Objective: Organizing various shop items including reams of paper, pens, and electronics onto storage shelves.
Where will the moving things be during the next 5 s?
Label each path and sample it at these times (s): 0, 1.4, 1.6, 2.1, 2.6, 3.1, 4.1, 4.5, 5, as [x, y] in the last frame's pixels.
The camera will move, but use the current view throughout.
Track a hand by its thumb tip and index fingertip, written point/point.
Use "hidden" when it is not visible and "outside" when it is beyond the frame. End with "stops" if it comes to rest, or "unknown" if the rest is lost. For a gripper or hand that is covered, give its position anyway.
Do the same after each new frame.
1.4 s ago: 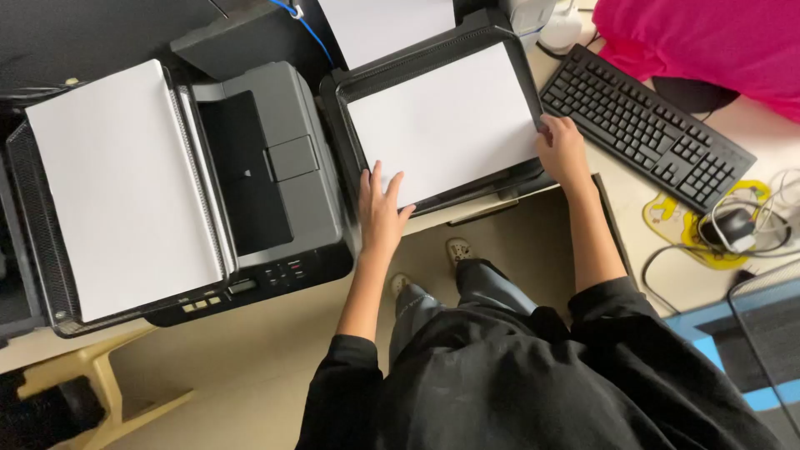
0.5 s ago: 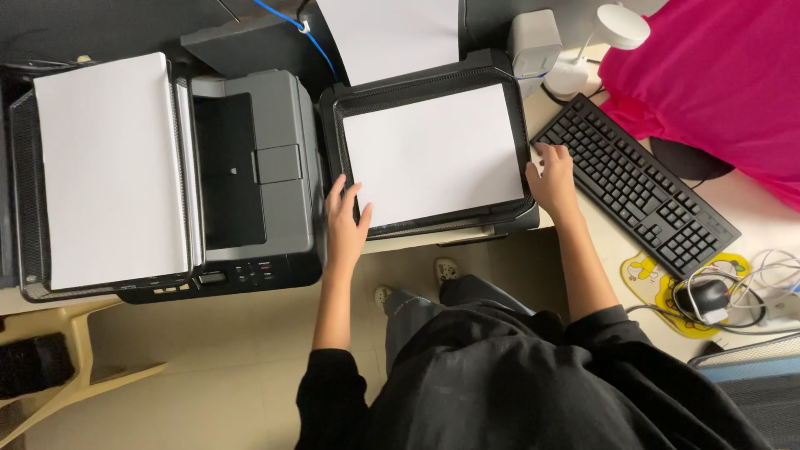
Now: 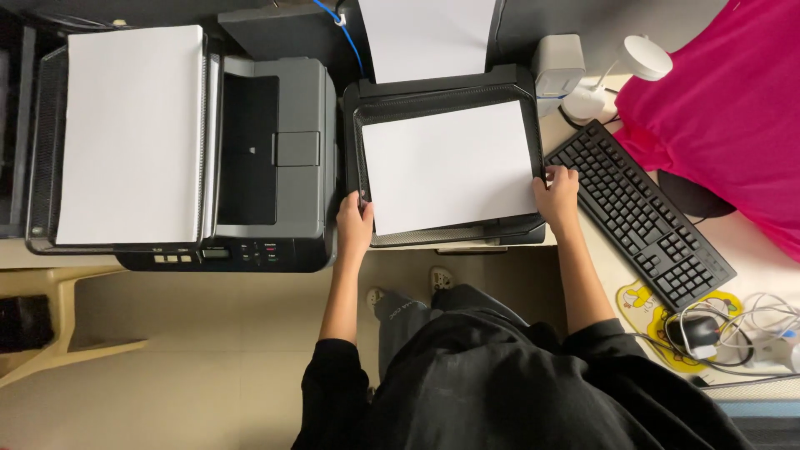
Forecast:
black mesh tray with white paper: [448, 165] [239, 207] [178, 196] [137, 157] [151, 148] [151, 148] hidden hidden hidden
empty black mesh tray: [762, 419] [762, 419] [762, 419] [762, 419] [762, 419] [762, 419] [762, 419] [744, 448] [730, 437]
left hand: [370, 203]/[361, 194] [162, 320]/[160, 320] [130, 311]/[132, 311] [136, 265]/[141, 275] [126, 257]/[134, 271] [238, 258]/[235, 271] [653, 431]/[651, 423] [672, 372]/[688, 346] [709, 357]/[717, 352]
right hand: [536, 179]/[548, 169] [341, 127]/[334, 107] [247, 91]/[241, 83] [151, 39]/[149, 27] [167, 1]/[166, 3] [313, 162]/[307, 155] outside outside outside

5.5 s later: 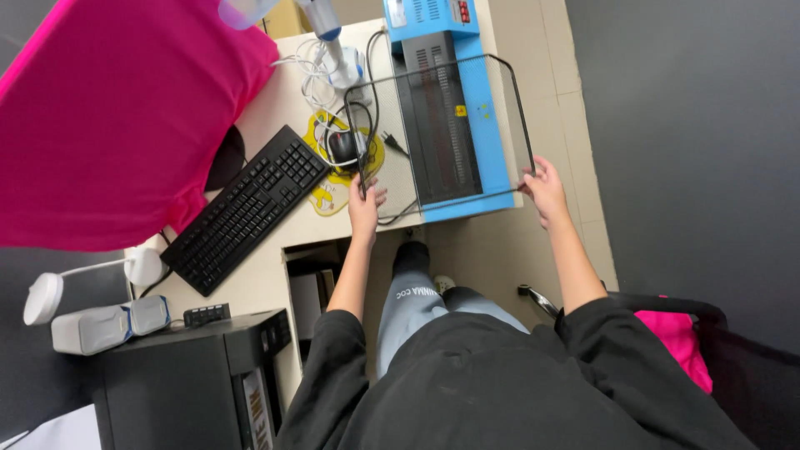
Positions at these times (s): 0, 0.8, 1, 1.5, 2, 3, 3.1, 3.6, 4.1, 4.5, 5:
empty black mesh tray: [440, 138] [459, 123] [459, 123] [459, 123] hidden hidden hidden hidden hidden hidden hidden
left hand: [371, 187]/[364, 172] [463, 249]/[471, 229] [504, 282]/[521, 267] outside outside outside outside outside outside outside outside
right hand: [527, 176]/[534, 157] [508, 259]/[526, 238] [541, 302]/[568, 286] outside outside outside outside outside outside outside outside

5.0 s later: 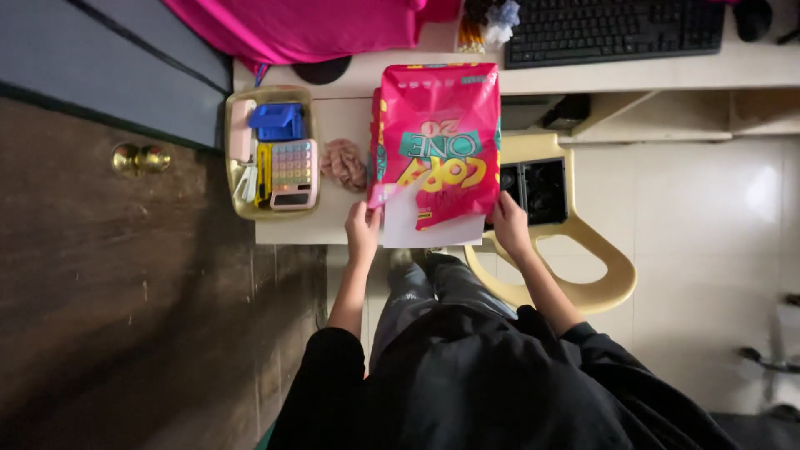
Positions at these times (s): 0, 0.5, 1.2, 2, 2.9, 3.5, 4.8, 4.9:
thin long pink Copy One paper pack: [436, 150] [450, 139] [455, 146] [447, 107] [425, 161] [426, 163] [430, 169] [432, 168]
left hand: [378, 207]/[372, 207] [362, 165]/[357, 167] [350, 128]/[351, 127] [351, 95]/[350, 79] [372, 239]/[371, 230] [381, 206]/[369, 198] [384, 196]/[378, 196] [383, 194]/[378, 193]
right hand: [495, 202]/[494, 205] [536, 155]/[528, 154] [562, 134]/[544, 139] [527, 95]/[531, 83] [487, 227]/[490, 203] [472, 190]/[487, 191] [463, 189]/[459, 197] [463, 188]/[458, 191]

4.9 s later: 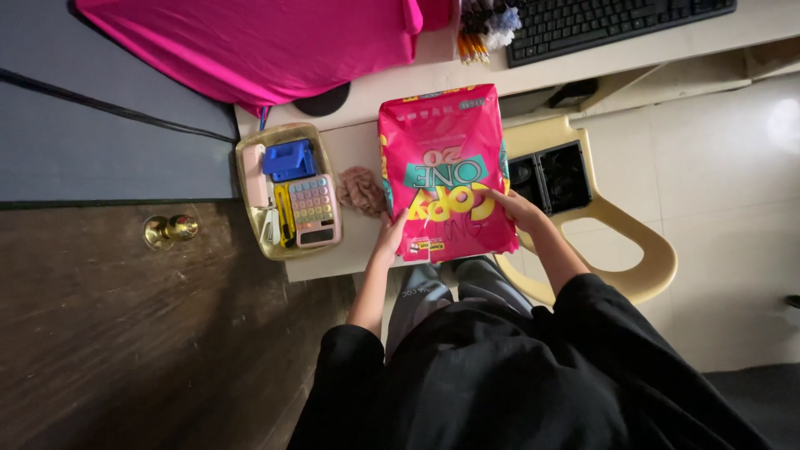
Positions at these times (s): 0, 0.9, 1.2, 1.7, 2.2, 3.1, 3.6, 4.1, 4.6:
thin long pink Copy One paper pack: [448, 172] [451, 176] [460, 147] [457, 115] [452, 84] [449, 111] [455, 120] [448, 138] [447, 141]
thick short pink Copy One paper ream: hidden [450, 238] [453, 196] [456, 152] [456, 120] [450, 148] [445, 164] [442, 175] [441, 179]
left hand: [404, 209]/[397, 207] [388, 210]/[385, 183] [370, 188]/[375, 161] [399, 174]/[378, 134] [409, 159]/[388, 113] [408, 180]/[376, 127] [412, 199]/[388, 136] [393, 173]/[379, 154] [390, 168]/[382, 154]
right hand: [484, 190]/[479, 193] [511, 184]/[500, 191] [521, 146]/[503, 163] [525, 114]/[504, 148] [486, 165]/[511, 90] [484, 177]/[535, 115] [473, 199]/[484, 156] [469, 207]/[476, 183] [473, 204]/[483, 175]

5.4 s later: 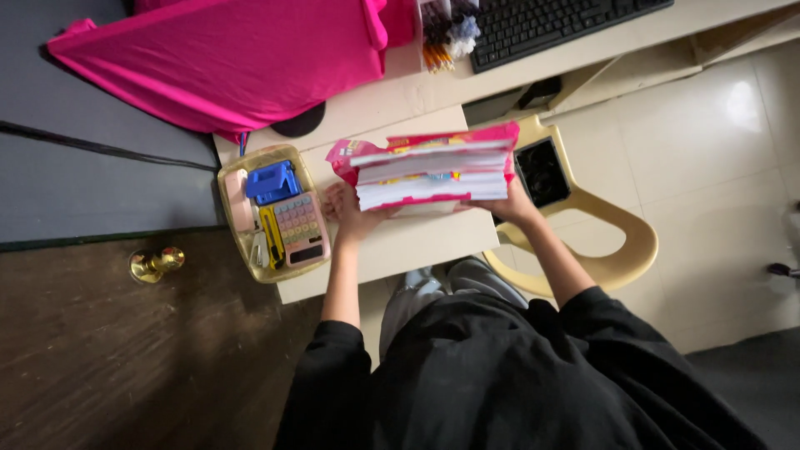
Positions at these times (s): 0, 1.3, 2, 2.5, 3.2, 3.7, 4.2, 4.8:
thin long pink Copy One paper pack: [429, 149] [435, 145] [456, 122] [593, 159] [489, 216] [440, 195] [441, 202] [443, 207]
thick short pink Copy One paper ream: [431, 188] [431, 191] [429, 187] [426, 182] [422, 152] [428, 147] [430, 163] [431, 170]
left hand: [399, 208]/[368, 173] [399, 215]/[370, 170] [397, 213]/[370, 169] [397, 210]/[372, 170] [390, 186]/[364, 146] [360, 173]/[356, 149] [357, 177]/[367, 168] [397, 225]/[355, 166]
right hand: [466, 205]/[472, 170] [504, 154]/[494, 147] [521, 145]/[516, 134] [655, 176]/[655, 176] [559, 218]/[561, 202] [496, 191]/[495, 183] [482, 203]/[494, 141] [476, 204]/[489, 154]

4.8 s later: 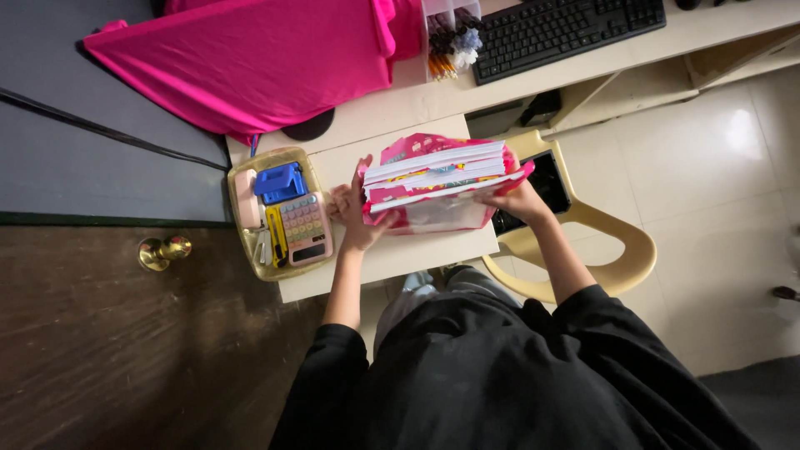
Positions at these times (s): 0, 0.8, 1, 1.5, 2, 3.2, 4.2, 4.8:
thin long pink Copy One paper pack: [444, 201] [448, 205] [446, 212] [449, 223] [445, 216] [450, 270] [444, 282] [453, 284]
thick short pink Copy One paper ream: [434, 165] [433, 172] [433, 177] [435, 185] [434, 182] [433, 223] [432, 179] [436, 206]
left hand: [399, 215]/[360, 159] [404, 223]/[370, 166] [405, 226]/[364, 173] [409, 233]/[378, 181] [407, 226]/[381, 178] [376, 215]/[393, 228] [391, 236]/[371, 195] [396, 242]/[398, 225]
right hand: [477, 201]/[489, 153] [483, 202]/[493, 142] [479, 207]/[495, 145] [478, 213]/[493, 153] [477, 207]/[496, 158] [490, 220]/[486, 188] [484, 200]/[490, 164] [478, 199]/[484, 186]

